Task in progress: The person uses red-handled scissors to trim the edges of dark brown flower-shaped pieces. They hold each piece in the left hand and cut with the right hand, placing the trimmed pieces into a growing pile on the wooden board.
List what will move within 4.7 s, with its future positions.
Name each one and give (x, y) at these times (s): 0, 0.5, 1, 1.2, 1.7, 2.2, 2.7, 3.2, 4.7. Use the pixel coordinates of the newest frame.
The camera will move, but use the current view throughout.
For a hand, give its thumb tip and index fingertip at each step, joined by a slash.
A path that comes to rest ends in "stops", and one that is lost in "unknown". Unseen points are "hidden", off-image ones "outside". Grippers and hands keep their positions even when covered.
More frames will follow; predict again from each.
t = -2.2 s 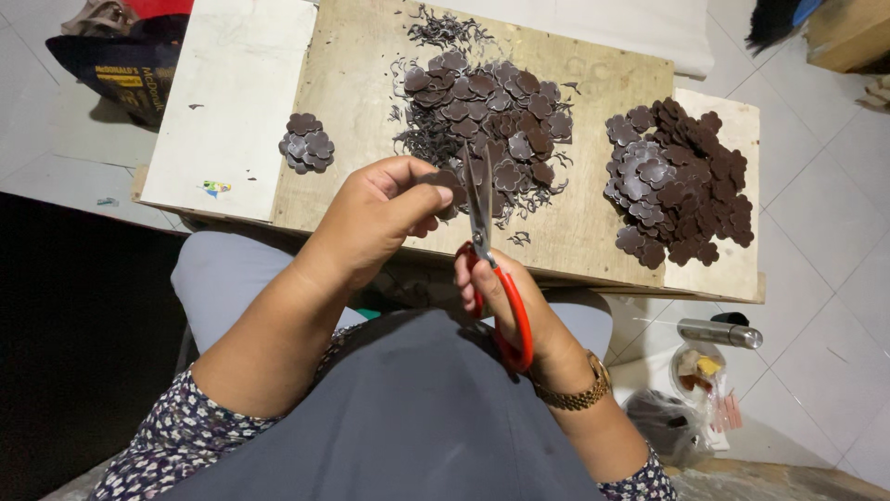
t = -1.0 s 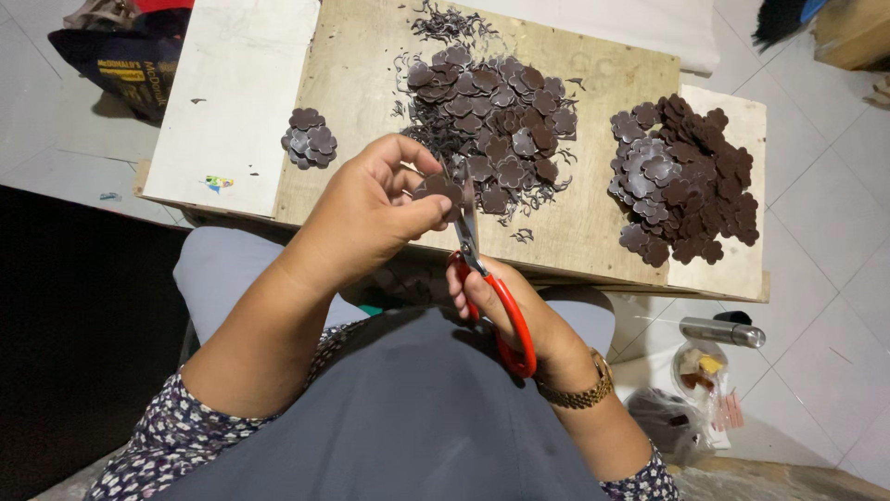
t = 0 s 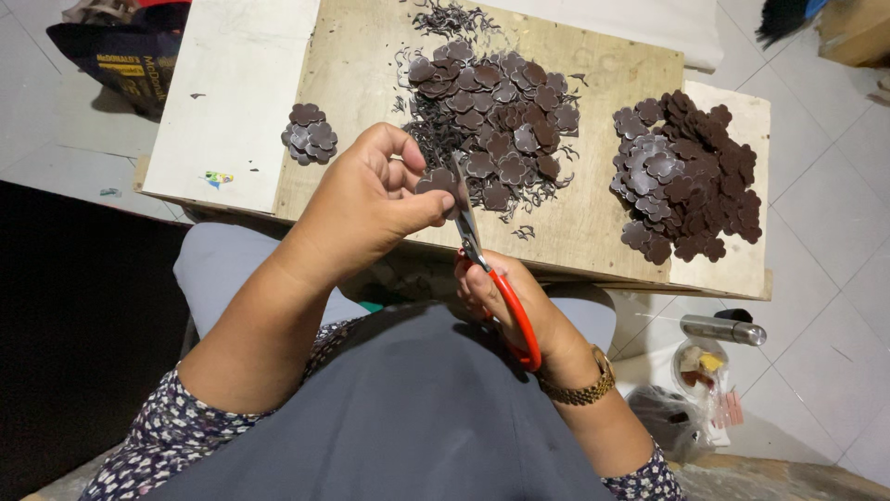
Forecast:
dark brown flower-shaped piece: (438, 188) (438, 186) (443, 195) (445, 194) (451, 196) (455, 197) (457, 195) (459, 204) (445, 194)
left hand: (444, 196)/(423, 168) (440, 194)/(416, 165) (445, 203)/(424, 176) (449, 203)/(430, 178) (451, 204)/(441, 183) (457, 204)/(447, 195) (458, 202)/(452, 194) (462, 205)/(458, 204) (450, 189)/(441, 189)

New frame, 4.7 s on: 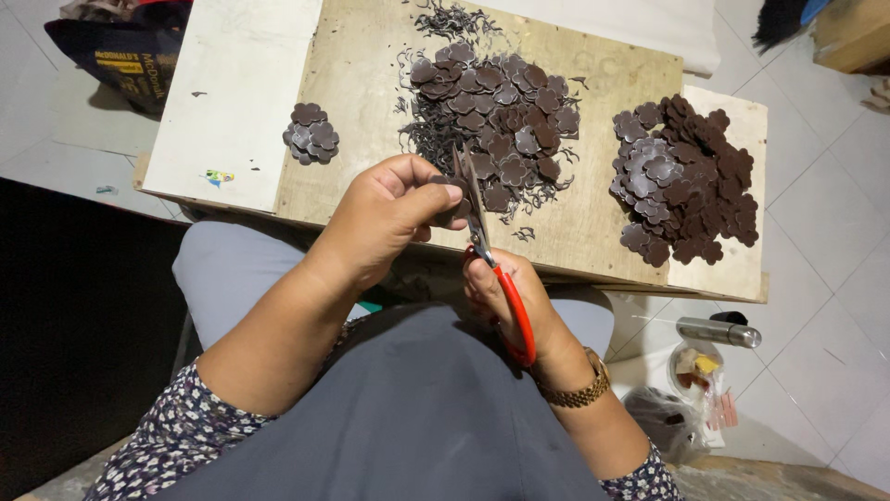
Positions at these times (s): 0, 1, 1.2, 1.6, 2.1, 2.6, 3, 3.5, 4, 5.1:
dark brown flower-shaped piece: (448, 195) (445, 193) (443, 189) (438, 185) (440, 176) (443, 182) (443, 179) (446, 200) (437, 199) (465, 209)
left hand: (452, 190)/(443, 190) (455, 196)/(445, 193) (454, 193)/(445, 189) (447, 190)/(442, 179) (448, 185)/(440, 167) (449, 190)/(435, 167) (448, 190)/(433, 163) (454, 210)/(434, 181) (448, 208)/(428, 181) (468, 215)/(463, 212)
right hand: (476, 262)/(477, 290) (480, 260)/(474, 293) (478, 260)/(477, 293) (476, 263)/(476, 294) (474, 263)/(473, 292) (477, 264)/(476, 294) (478, 268)/(470, 291) (476, 285)/(461, 295) (470, 278)/(468, 294) (489, 275)/(451, 261)

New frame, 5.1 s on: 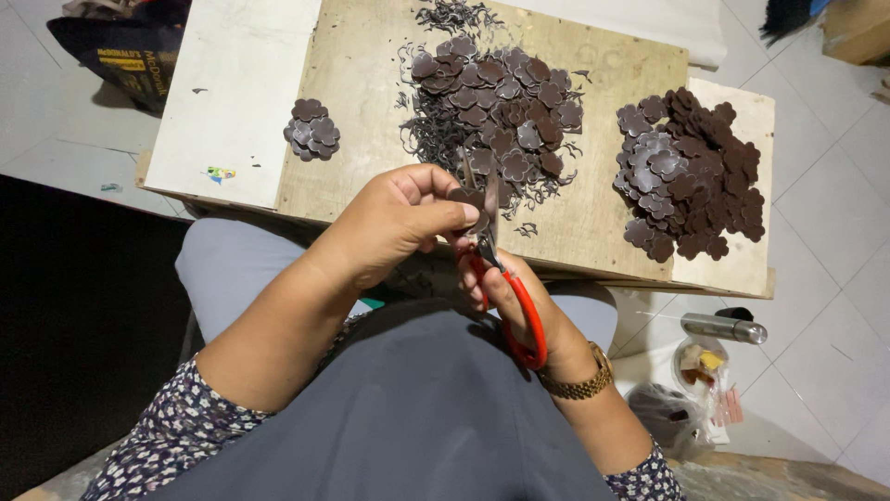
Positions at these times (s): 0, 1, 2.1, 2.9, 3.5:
dark brown flower-shaped piece: (466, 205) (486, 203) (458, 186) (463, 190) (450, 182)
left hand: (470, 211)/(464, 208) (486, 206)/(469, 214) (461, 189)/(456, 191) (464, 188)/(457, 198) (456, 194)/(450, 170)
right hand: (490, 271)/(453, 258) (495, 252)/(473, 274) (485, 257)/(460, 274) (480, 254)/(465, 280) (471, 268)/(453, 278)

